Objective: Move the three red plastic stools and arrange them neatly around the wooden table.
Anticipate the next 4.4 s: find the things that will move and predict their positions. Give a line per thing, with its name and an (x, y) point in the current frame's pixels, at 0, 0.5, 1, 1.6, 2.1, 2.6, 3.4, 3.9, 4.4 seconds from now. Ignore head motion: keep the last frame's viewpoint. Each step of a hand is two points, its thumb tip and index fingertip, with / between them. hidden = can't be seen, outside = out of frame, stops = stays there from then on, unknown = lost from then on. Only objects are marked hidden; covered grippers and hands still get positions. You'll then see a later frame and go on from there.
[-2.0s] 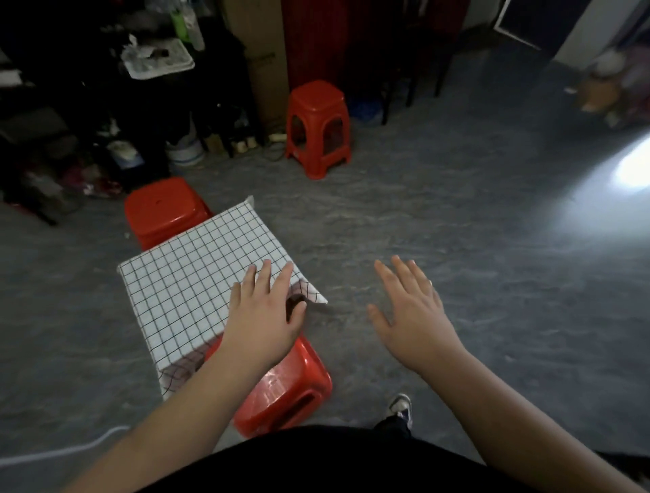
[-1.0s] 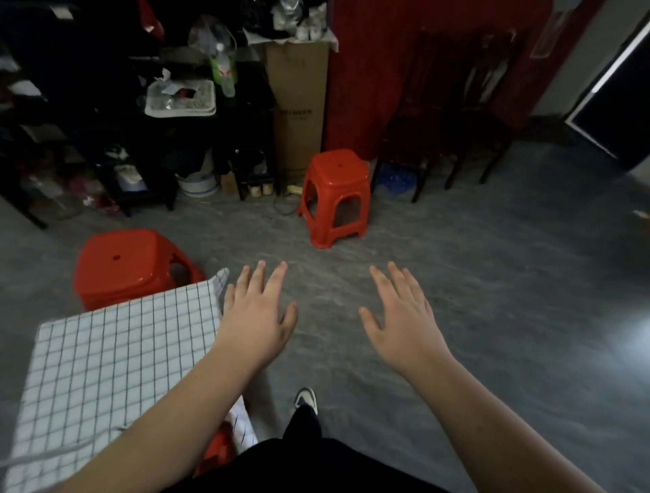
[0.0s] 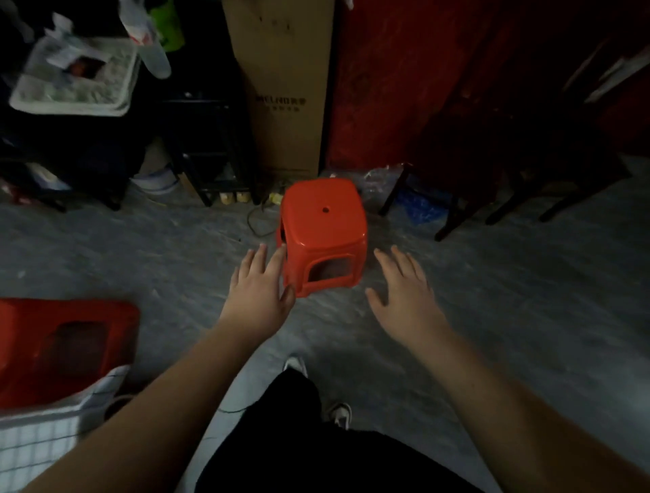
red plastic stool: (323, 232) (326, 228) (328, 232) (322, 213) (258, 265) outside outside outside (191, 461)
left hand: (293, 284)/(279, 245) (312, 224)/(299, 200) (315, 228)/(299, 203) (325, 208)/(292, 178) (296, 291)/(209, 278) outside outside outside outside
right hand: (369, 287)/(381, 247) (337, 218)/(345, 195) (340, 223)/(347, 197) (355, 191)/(354, 154) (318, 235)/(283, 175) outside outside outside outside/(123, 487)

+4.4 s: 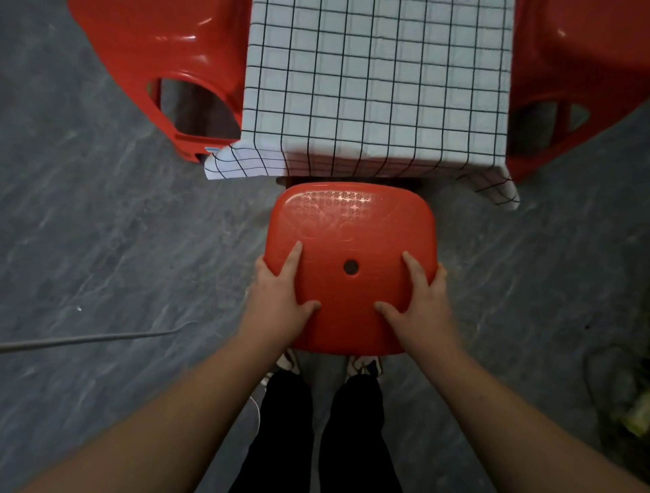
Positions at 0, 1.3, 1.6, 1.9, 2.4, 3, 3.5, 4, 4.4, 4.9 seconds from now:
red plastic stool: (351, 267) (352, 258) (353, 261) (352, 295) (346, 352) (341, 364) (349, 351) (348, 338) (348, 338) (347, 321)
left hand: (320, 302)/(295, 237) (320, 307)/(301, 242) (323, 308)/(302, 243) (319, 359)/(295, 290) (314, 428)/(290, 360) (311, 431)/(288, 366) (317, 417)/(294, 349) (319, 401)/(297, 335) (319, 399)/(299, 336) outside/(241, 480)
right hand: (375, 302)/(407, 248) (373, 310)/(410, 257) (374, 312)/(410, 259) (374, 364)/(416, 310) (373, 433)/(412, 380) (365, 437)/(399, 384) (372, 424)/(407, 370) (372, 405)/(407, 355) (373, 404)/(406, 354) outside

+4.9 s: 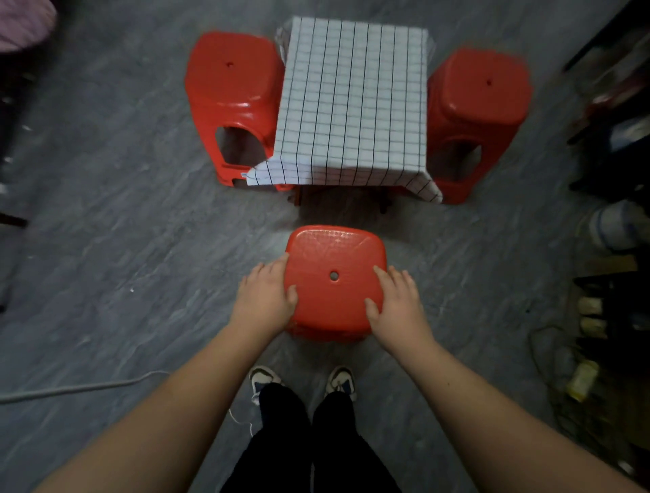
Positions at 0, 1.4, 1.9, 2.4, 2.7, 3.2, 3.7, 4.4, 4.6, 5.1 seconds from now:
red plastic stool: (234, 102) (234, 102) (234, 102) (234, 102) (234, 102) (234, 102) (243, 102) (201, 85) (188, 86) (181, 91)
left hand: (295, 286)/(283, 257) outside outside outside outside outside (220, 62)/(250, 47) (172, 41)/(203, 30) (159, 42)/(190, 33) (153, 50)/(183, 41)
right hand: (366, 300)/(378, 267) outside outside outside outside (188, 8)/(213, 15) (214, 82)/(236, 89) (165, 61)/(186, 66) (150, 62)/(171, 69) (144, 70)/(163, 78)

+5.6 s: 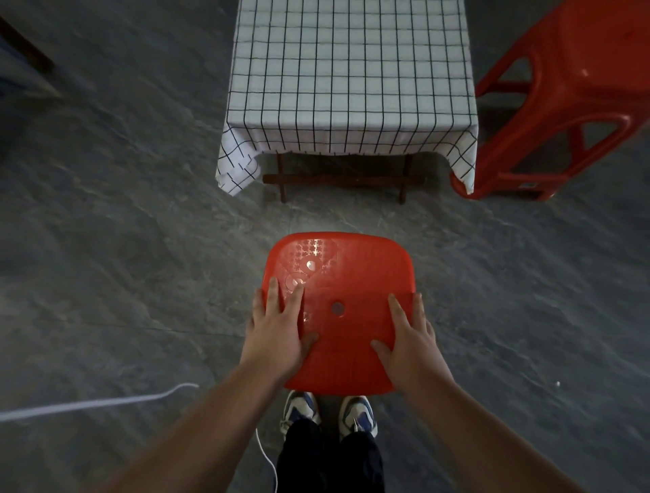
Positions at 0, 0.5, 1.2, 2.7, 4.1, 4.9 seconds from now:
left hand: (317, 326)/(297, 277) (151, 476)/(161, 298) unknown
right hand: (374, 336)/(395, 289) (480, 443)/(491, 296) unknown

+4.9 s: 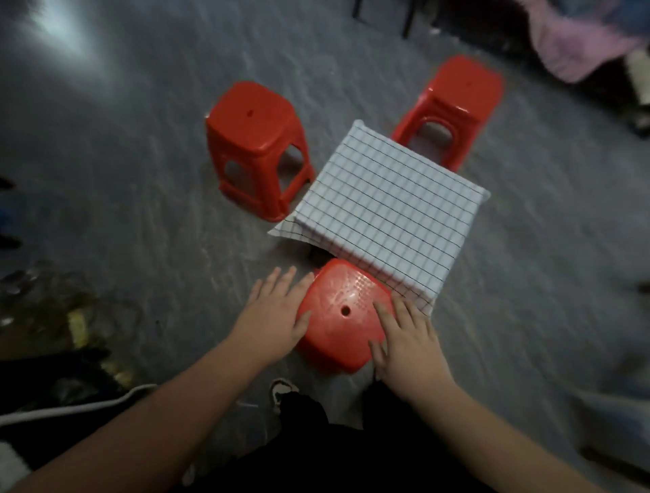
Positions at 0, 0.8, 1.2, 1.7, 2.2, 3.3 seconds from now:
red plastic stool: (344, 315) (344, 314) (344, 314) (341, 316) (323, 341) (289, 372)
left hand: (310, 308)/(310, 269) (324, 325)/(336, 291) (325, 323)/(340, 288) (323, 330)/(337, 293) (304, 355)/(318, 316) (266, 389)/(281, 349)
right hand: (371, 340)/(378, 300) (341, 337)/(362, 317) (337, 337)/(364, 309) (337, 340)/(364, 314) (324, 365)/(345, 338) (281, 405)/(305, 373)

